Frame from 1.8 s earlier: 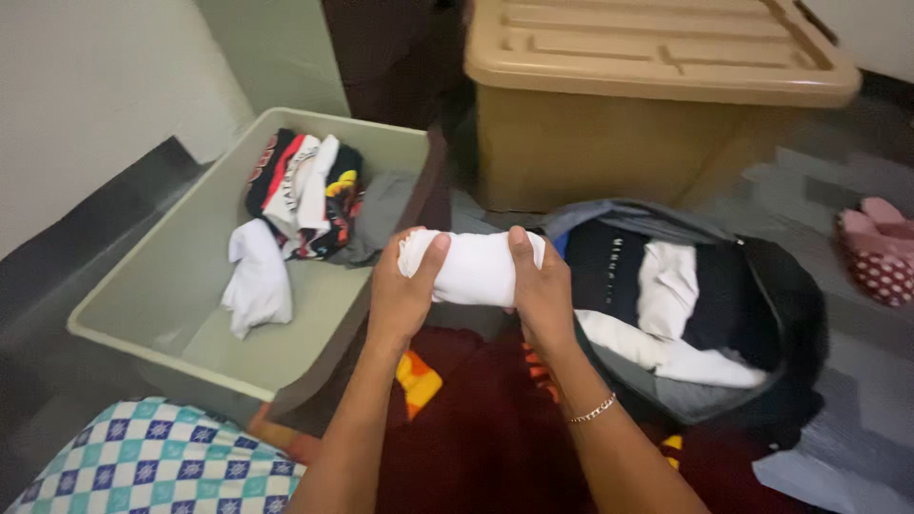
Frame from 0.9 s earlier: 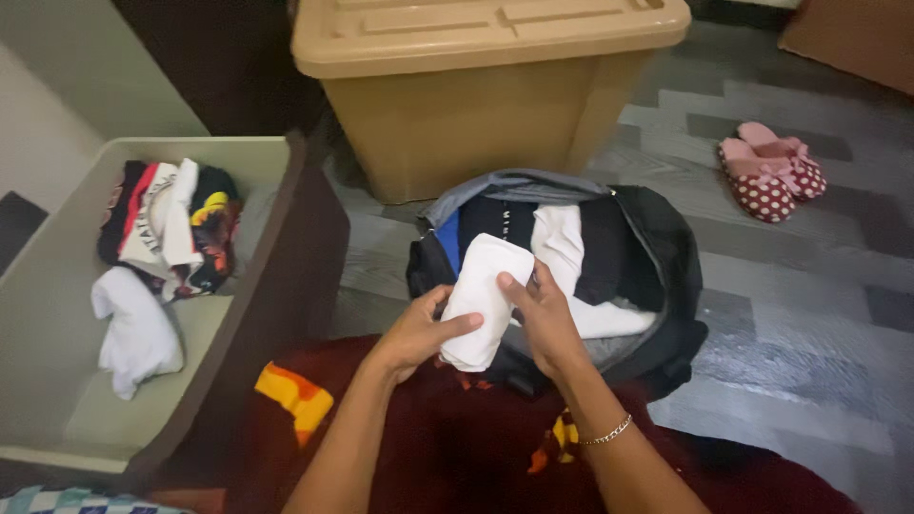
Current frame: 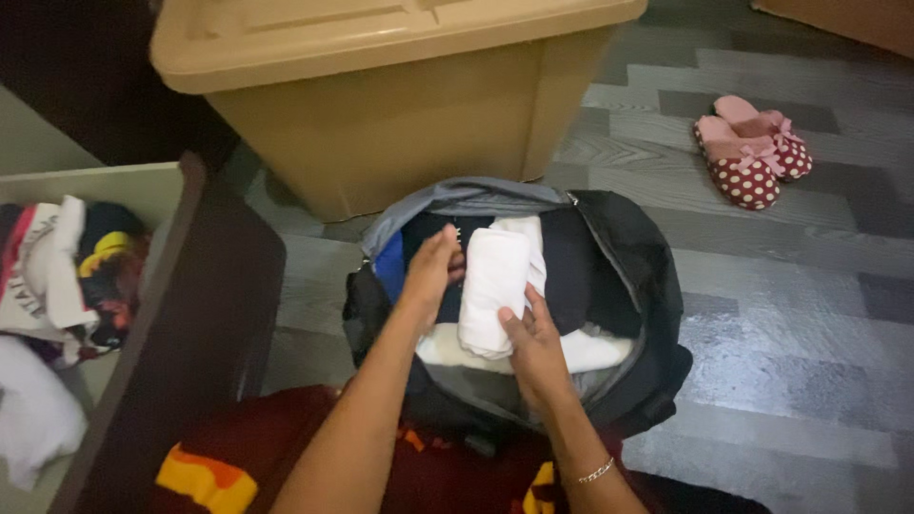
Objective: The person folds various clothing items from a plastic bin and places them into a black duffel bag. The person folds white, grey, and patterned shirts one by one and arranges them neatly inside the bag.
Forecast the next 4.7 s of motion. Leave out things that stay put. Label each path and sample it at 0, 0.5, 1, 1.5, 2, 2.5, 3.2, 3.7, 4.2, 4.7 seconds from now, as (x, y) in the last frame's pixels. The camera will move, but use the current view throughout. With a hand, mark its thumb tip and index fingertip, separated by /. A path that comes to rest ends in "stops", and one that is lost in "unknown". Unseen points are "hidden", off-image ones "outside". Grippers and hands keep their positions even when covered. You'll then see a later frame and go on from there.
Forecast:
folded white shirt: (493, 291) (491, 266) (494, 255) (500, 263) (500, 267) (500, 264) (488, 265) (488, 265) (499, 275) (499, 275)
left hand: (450, 231)/(460, 236) (454, 179)/(467, 195) (501, 244)/(473, 201) (510, 276)/(508, 222) (513, 288)/(504, 227) (522, 318)/(510, 231) (498, 301)/(501, 240) (491, 295)/(481, 259) (450, 290)/(442, 277) (307, 271)/(338, 258)
right hand: (503, 312)/(515, 284) (500, 281)/(515, 253) (506, 270)/(534, 245) (513, 278)/(526, 259) (524, 295)/(527, 272) (522, 276)/(519, 237) (495, 286)/(508, 245) (492, 289)/(503, 251) (497, 284)/(501, 265) (411, 256)/(391, 239)

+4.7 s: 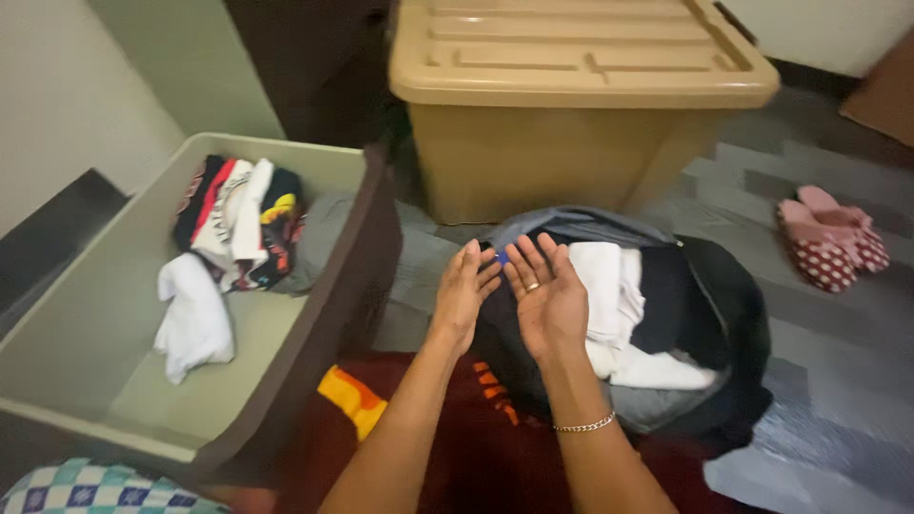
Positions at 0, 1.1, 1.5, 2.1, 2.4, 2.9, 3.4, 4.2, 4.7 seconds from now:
white shirt: (194, 316) (194, 316) (194, 316) (195, 322) (197, 323) (206, 326) (227, 337) (201, 334) (217, 320)
left hand: (470, 246)/(479, 244) (234, 245)/(261, 240) (193, 252)/(213, 249) (201, 278)/(165, 262) (203, 287)/(161, 259) (213, 296)/(174, 260) (224, 312)/(206, 285) (167, 293)/(162, 281) (146, 273)/(168, 262)
right hand: (567, 249)/(540, 235) (298, 219)/(282, 214) (263, 229)/(257, 223) (209, 270)/(219, 251) (198, 283)/(190, 258) (199, 288)/(191, 264) (204, 290)/(193, 267) (171, 326)/(195, 277) (198, 298)/(197, 270)

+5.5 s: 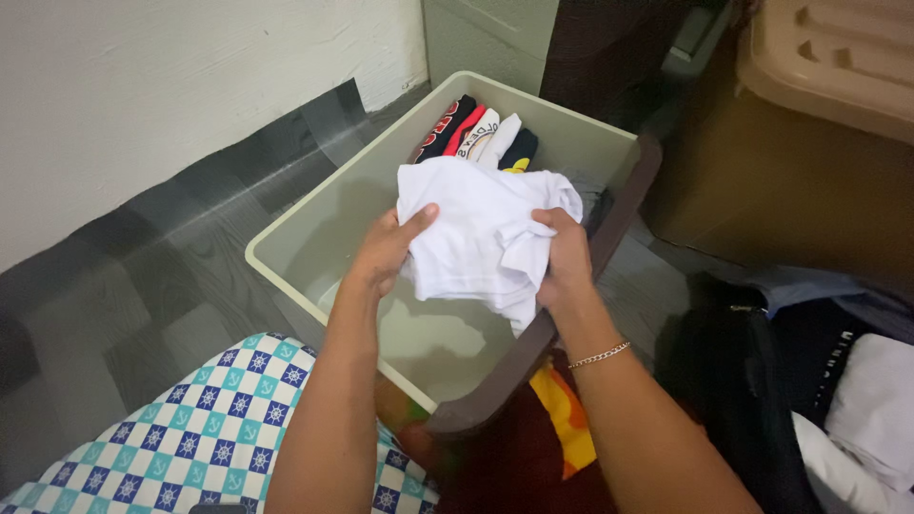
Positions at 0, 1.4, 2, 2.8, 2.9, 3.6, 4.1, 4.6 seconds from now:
white shirt: (483, 236) (471, 256) (496, 200) (413, 202) (414, 198) (407, 190) (423, 191) (450, 192)
left hand: (434, 208)/(432, 209) (435, 198)/(461, 202) (427, 204)/(453, 219) (331, 191)/(395, 166) (322, 188)/(397, 160) (354, 175)/(412, 159) (383, 173)/(418, 159) (442, 189)/(446, 180)
right hand: (539, 208)/(517, 206) (452, 261)/(454, 233) (504, 215)/(510, 189) (416, 231)/(425, 222) (426, 221)/(430, 216) (417, 254)/(410, 211) (436, 256)/(437, 210) (467, 238)/(466, 209)

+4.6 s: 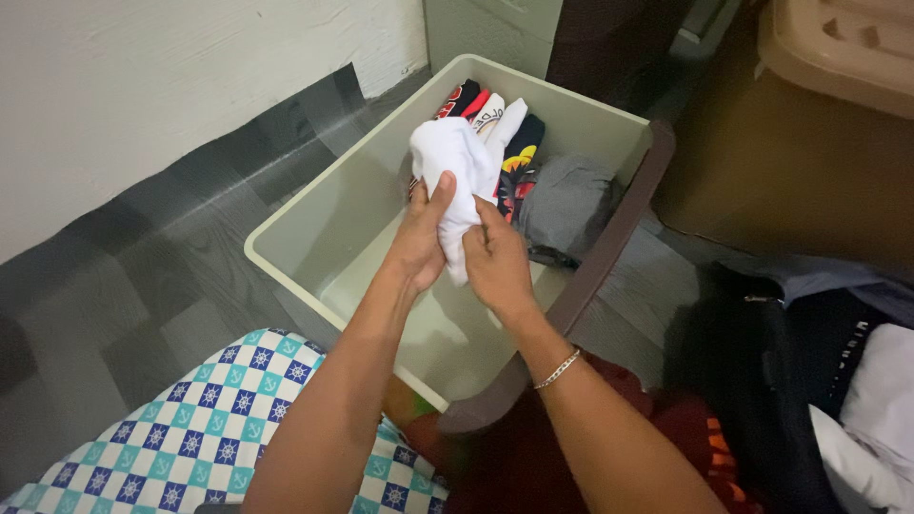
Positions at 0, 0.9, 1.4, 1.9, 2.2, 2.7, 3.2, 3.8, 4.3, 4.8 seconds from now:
white shirt: (454, 183) (426, 197) (443, 189) (459, 212) (434, 191) (406, 191) (404, 195) (394, 202) (406, 201) (397, 214)
left hand: (446, 180)/(449, 170) (423, 175)/(428, 165) (456, 188)/(452, 163) (477, 202)/(476, 182) (447, 186)/(439, 172) (401, 175)/(405, 161) (360, 170)/(385, 151) (357, 166)/(381, 155) (365, 166)/(405, 156) (380, 172)/(391, 181)
right hand: (471, 231)/(470, 201) (443, 239)/(458, 212) (459, 238)/(475, 176) (478, 244)/(481, 178) (460, 239)/(481, 185) (440, 259)/(439, 195) (429, 265)/(436, 209) (416, 260)/(449, 200) (431, 243)/(450, 212) (418, 297)/(438, 206)

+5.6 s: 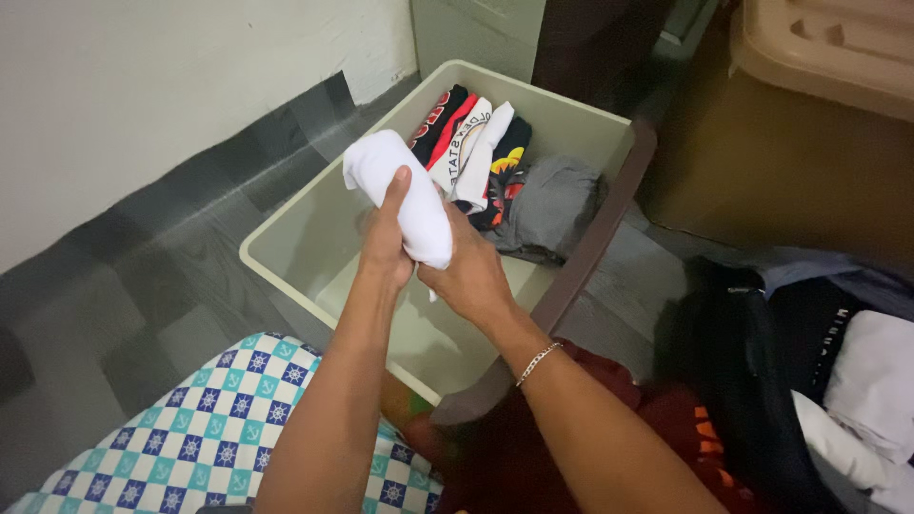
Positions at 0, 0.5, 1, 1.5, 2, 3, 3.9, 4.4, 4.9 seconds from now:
white shirt: (403, 200) (425, 202) (521, 229) (714, 283) (900, 364) outside outside outside outside
left hand: (404, 173)/(426, 180) (411, 167)/(427, 172) (516, 174)/(533, 173) (739, 230)/(720, 234) outside/(879, 236) outside/(913, 322) outside/(903, 310) (879, 317)/(897, 268) (907, 265)/(898, 256)
right hand: (421, 267)/(440, 196) (436, 269)/(488, 188) (528, 294)/(550, 230) (752, 329)/(718, 283) outside/(867, 360) outside outside outside outside

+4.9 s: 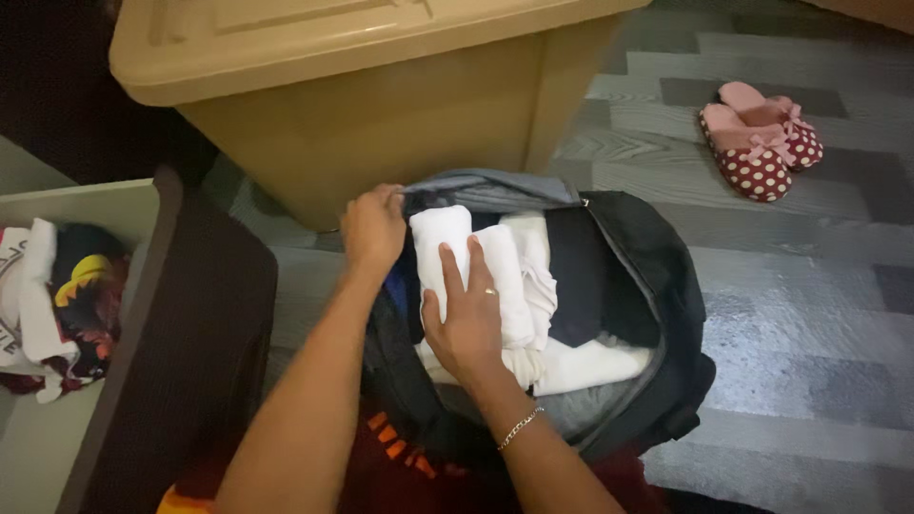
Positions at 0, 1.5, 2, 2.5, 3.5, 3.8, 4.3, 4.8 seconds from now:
white shirt: (444, 276) (444, 275) (444, 274) (440, 278) (435, 278) (439, 279) (408, 282) (373, 302)
left hand: (398, 195)/(399, 189) (484, 324)/(449, 258) (478, 325)/(467, 268) (492, 332)/(469, 268) (470, 334)/(451, 281) (476, 346)/(460, 286) (404, 332)/(409, 307) (166, 323)/(172, 281)
right hand: (429, 293)/(446, 245) (499, 299)/(522, 274) (496, 301)/(519, 263) (413, 278)/(429, 230) (414, 279)/(422, 234) (417, 279)/(428, 233) (403, 254)/(418, 228) (238, 276)/(251, 253)

